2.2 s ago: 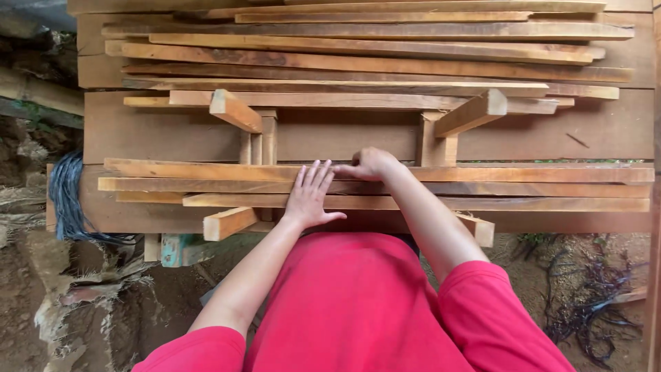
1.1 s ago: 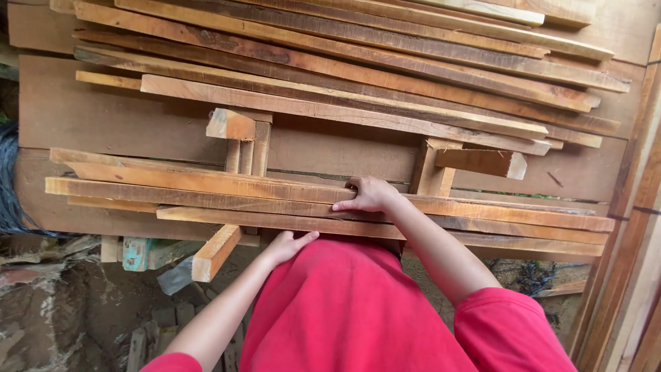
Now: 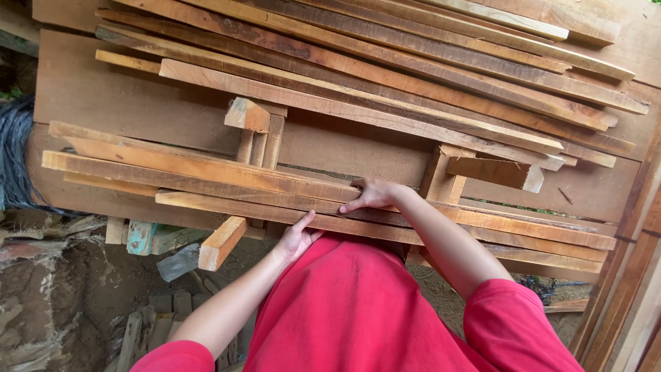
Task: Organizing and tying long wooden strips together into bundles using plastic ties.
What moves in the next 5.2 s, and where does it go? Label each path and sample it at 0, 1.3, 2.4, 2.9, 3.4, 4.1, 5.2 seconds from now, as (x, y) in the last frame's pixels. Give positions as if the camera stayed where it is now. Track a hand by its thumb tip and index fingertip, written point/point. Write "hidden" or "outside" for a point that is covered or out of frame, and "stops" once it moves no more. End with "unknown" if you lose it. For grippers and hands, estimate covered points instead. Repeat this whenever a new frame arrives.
bundle of long wooden strips: (336, 203) (336, 207) (348, 212) (349, 209) (344, 211) (345, 171) (346, 176)
left hand: (311, 212)/(321, 208) (288, 202)/(297, 196) (288, 206)/(300, 199) (286, 204)/(292, 208) (279, 202)/(296, 206) (289, 170)/(284, 174) (341, 209)/(357, 160)
right hand: (343, 213)/(355, 182) (341, 208)/(353, 188) (413, 250)/(407, 247) (430, 244)/(415, 250) (431, 227)/(412, 221) (438, 191)/(416, 188) (371, 222)/(394, 170)

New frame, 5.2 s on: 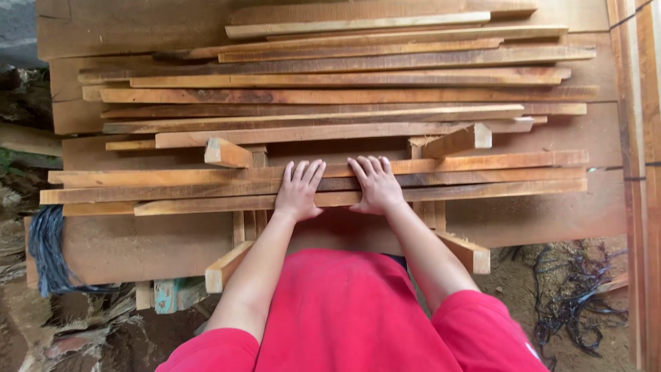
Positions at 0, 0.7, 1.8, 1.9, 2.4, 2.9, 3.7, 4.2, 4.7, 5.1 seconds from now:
bundle of long wooden strips: (328, 184) (325, 180) (319, 179) (320, 180) (312, 173) stops
left hand: (323, 207)/(320, 159) (320, 206)/(322, 161) (319, 203)/(320, 157) (320, 206)/(319, 158) (297, 199)/(302, 185) (163, 203)/(148, 179) (166, 208)/(151, 184) (69, 250)/(67, 247) (69, 271)/(59, 270) (83, 267)/(77, 264)
right hand: (349, 209)/(352, 156) (348, 204)/(350, 152) (346, 203)/(347, 149) (346, 202)/(347, 148) (297, 198)/(287, 171) (176, 204)/(178, 171) (181, 201)/(180, 173) (83, 253)/(87, 241) (108, 259)/(130, 238) (92, 256)/(110, 237)

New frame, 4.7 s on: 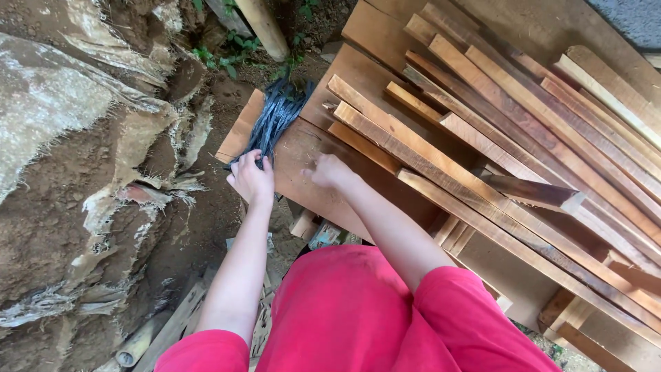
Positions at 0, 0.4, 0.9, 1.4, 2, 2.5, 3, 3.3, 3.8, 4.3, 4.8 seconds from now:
dark blue-black plastic tie: hidden (286, 138) (345, 186) (424, 188) (451, 203) (443, 196) (442, 189) (433, 208) (441, 214) (431, 204) (454, 183)
left hand: (266, 160)/(259, 153) (288, 169)/(283, 162) (346, 247)/(342, 239) (382, 239)/(378, 229) (399, 224)/(398, 220) (391, 195)/(402, 187) (391, 192)/(399, 184) (395, 206)/(398, 202) (399, 212)/(401, 208) (394, 211)/(397, 211) (441, 246)/(442, 246)
right hand: (301, 174)/(317, 164) (296, 163)/(307, 152) (333, 151)/(332, 154) (437, 140)/(435, 141) (434, 153)/(432, 148) (430, 142)/(427, 157) (432, 142)/(434, 153) (459, 185)/(455, 172) (459, 218)/(456, 203) (455, 210)/(459, 202) (462, 186)/(461, 182)

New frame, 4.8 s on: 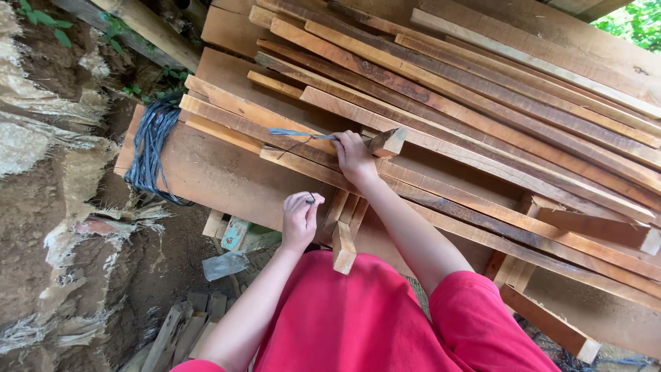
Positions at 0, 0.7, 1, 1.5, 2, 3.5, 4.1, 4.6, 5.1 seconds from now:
dark blue-black plastic tie: (320, 137) (306, 121) (320, 137) (339, 114) (335, 111) (327, 120) (335, 121) (339, 117) (327, 150)
left hand: (318, 202)/(321, 202) (326, 155)/(330, 152) (326, 145)/(333, 148) (327, 190)/(331, 193) (346, 127)/(345, 125) (310, 126)/(306, 126) (296, 195)/(291, 192) (304, 206)/(300, 207) (343, 118)/(339, 120)
right hand: (336, 140)/(335, 137) (310, 124)/(312, 130) (341, 143)/(334, 127) (338, 128)/(337, 131) (340, 135)/(339, 130) (342, 138)/(333, 133) (342, 133)/(337, 127) (339, 132)/(337, 126) (335, 141)/(336, 135)

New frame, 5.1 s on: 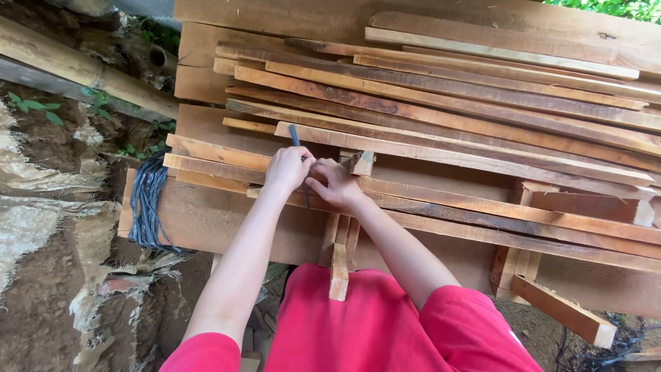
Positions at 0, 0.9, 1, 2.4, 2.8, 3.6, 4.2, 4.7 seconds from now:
dark blue-black plastic tie: (307, 191) (310, 172) (311, 180) (310, 175) (307, 186) (313, 187) stops
left hand: (313, 158)/(310, 160) (313, 160)/(310, 171) (313, 160)/(311, 167) (311, 173)/(308, 168) stops
right hand: (312, 181)/(311, 175) (313, 172)/(311, 169) (313, 171)/(310, 166) (312, 162)/(311, 160) (314, 173)/(317, 164) (317, 182)/(319, 172) (325, 175)/(327, 172) (323, 172)/(326, 174)

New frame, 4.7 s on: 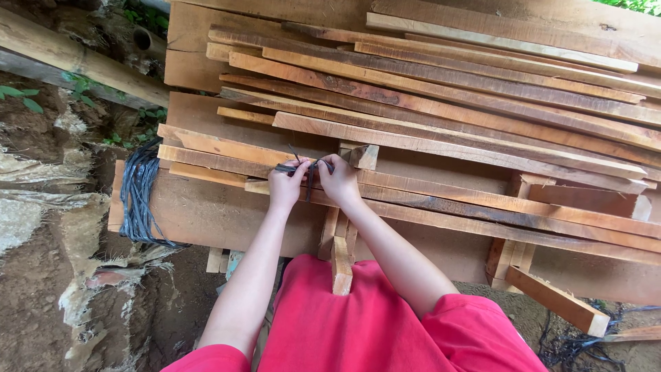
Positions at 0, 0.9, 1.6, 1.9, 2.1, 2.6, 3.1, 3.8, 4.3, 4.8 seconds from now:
left hand: (307, 163)/(307, 161) (306, 165)/(307, 162) (291, 159)/(293, 155) (284, 160)/(298, 169) (293, 173)/(304, 185) (303, 180)/(307, 188) (301, 181)/(307, 190) (294, 129)/(303, 146) (307, 194)/(279, 169) (301, 162)/(301, 157)
right hand: (320, 162)/(322, 164) (322, 145)/(314, 152) (312, 148)/(313, 147) (315, 133)/(316, 135) (316, 134)/(315, 131) (314, 157)/(339, 135) (313, 160)/(317, 160) (311, 156)/(315, 156) (308, 153)/(313, 153) (309, 152)/(313, 151)

